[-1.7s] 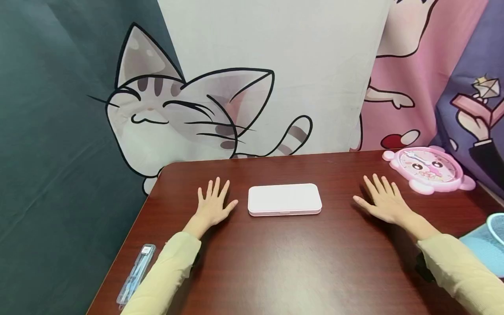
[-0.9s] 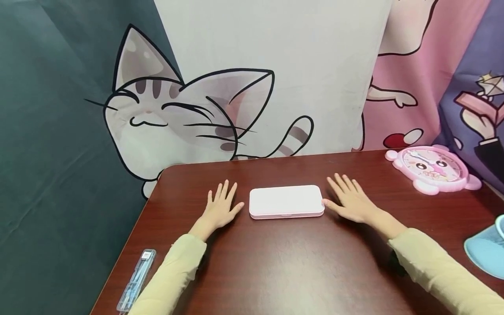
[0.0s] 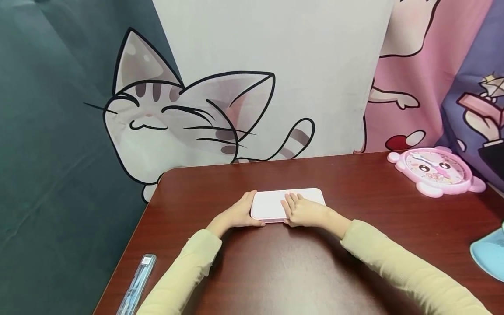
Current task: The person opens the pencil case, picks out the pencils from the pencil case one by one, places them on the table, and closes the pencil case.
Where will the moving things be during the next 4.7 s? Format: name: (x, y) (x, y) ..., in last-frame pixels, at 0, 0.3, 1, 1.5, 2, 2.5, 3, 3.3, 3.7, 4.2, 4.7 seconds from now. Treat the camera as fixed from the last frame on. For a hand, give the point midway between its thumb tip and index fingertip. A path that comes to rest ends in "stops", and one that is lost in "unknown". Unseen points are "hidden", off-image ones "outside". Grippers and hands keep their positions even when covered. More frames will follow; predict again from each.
green pencil: hidden hidden hidden hidden hidden (288, 198) (309, 192) (343, 184) (357, 191) (359, 193) (361, 194)
left hand: (261, 208) (261, 207) (250, 215) (255, 196) (258, 197) stops
right hand: (284, 211) (284, 211) (312, 200) (320, 169) (309, 203) (309, 201) (335, 190) (370, 185) (385, 192) (382, 191) (325, 191)

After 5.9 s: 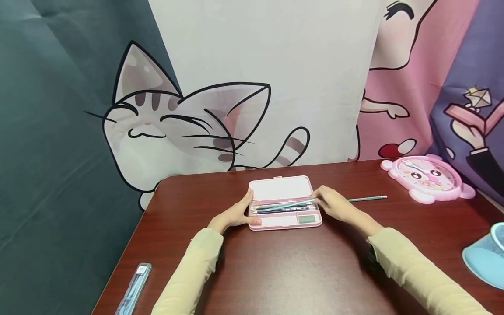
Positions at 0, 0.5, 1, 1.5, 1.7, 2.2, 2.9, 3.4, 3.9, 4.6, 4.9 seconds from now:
green pencil: (289, 206) (347, 200) (353, 204) stops
green pencil: hidden hidden hidden hidden hidden (284, 205) (286, 206) (343, 199) (356, 206) stops
right hand: (315, 201) (369, 199) (377, 204) (351, 198) (324, 201) (298, 208) (306, 207) (359, 202) (378, 208) (373, 205) (341, 202)

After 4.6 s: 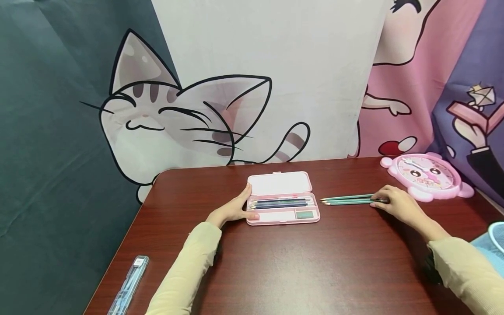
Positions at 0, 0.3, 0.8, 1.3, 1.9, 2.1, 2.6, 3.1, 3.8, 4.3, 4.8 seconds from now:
dark blue pencil: hidden hidden (283, 205) (284, 203) (337, 200) (347, 203) (356, 207) stops
dark blue pencil: hidden hidden hidden hidden hidden hidden hidden hidden (282, 202) (289, 197) (330, 196)
right hand: (372, 203) (340, 199) (300, 207) (307, 201) (356, 200) (373, 204) (380, 209) (365, 203) (301, 202) (303, 198) (348, 196)

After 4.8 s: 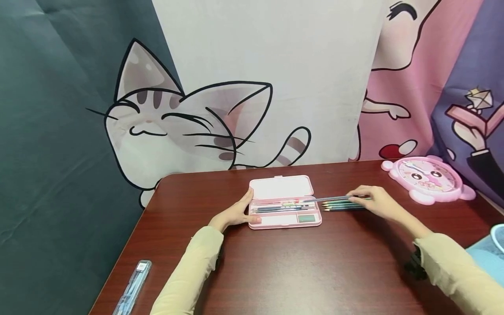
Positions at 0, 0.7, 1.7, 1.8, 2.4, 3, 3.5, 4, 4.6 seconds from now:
dark blue pencil: (332, 199) (362, 211) stops
dark blue pencil: hidden hidden hidden hidden (285, 208) (326, 203) (362, 210) (366, 213) (366, 213)
right hand: (349, 199) (382, 213) (327, 204) (318, 205) (302, 210) (344, 204) (384, 210) (385, 215) (364, 207)

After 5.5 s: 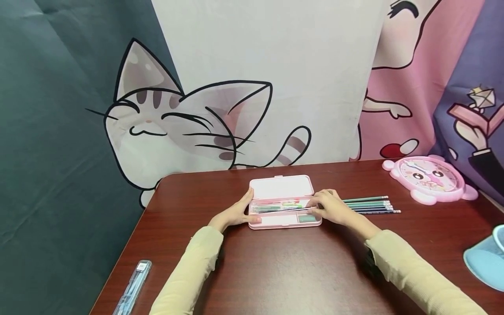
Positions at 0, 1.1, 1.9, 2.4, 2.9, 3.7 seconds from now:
dark blue pencil: (283, 210) (361, 216) stops
left hand: (256, 204) (256, 204) (249, 185) (245, 179) (247, 175) unknown
right hand: (309, 211) (391, 218) (318, 188) (312, 179) (312, 166) unknown

